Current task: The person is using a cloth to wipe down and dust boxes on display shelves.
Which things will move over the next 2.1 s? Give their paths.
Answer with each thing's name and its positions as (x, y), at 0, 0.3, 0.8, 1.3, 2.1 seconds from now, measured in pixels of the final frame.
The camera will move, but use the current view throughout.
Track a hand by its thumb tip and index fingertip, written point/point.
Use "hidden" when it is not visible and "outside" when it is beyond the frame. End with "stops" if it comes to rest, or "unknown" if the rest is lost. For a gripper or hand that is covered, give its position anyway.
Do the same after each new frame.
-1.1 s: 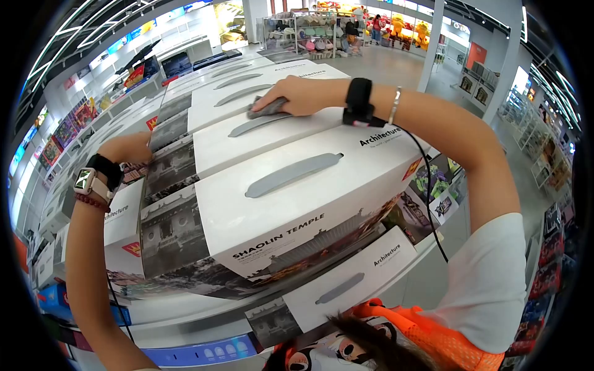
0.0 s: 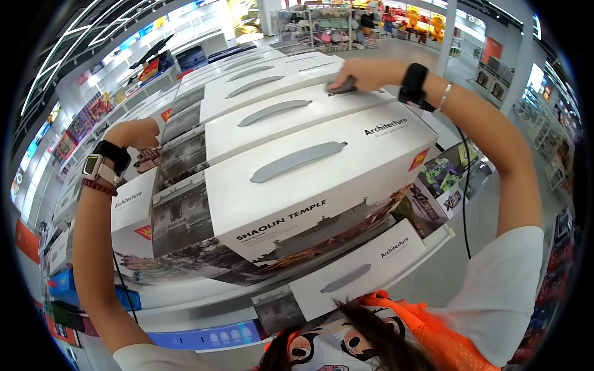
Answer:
gray cleaning cloth: (343, 86) (375, 46) (323, 62) (268, 81) (179, 127)
left hand: (153, 143)/(149, 139) (161, 139)/(157, 126) (160, 145)/(152, 147) (158, 141)/(157, 146) (156, 136)/(160, 141)
right hand: (357, 81)/(332, 86) (380, 44)/(372, 45) (327, 59)/(327, 60) (315, 58)/(314, 55) (179, 117)/(168, 123)

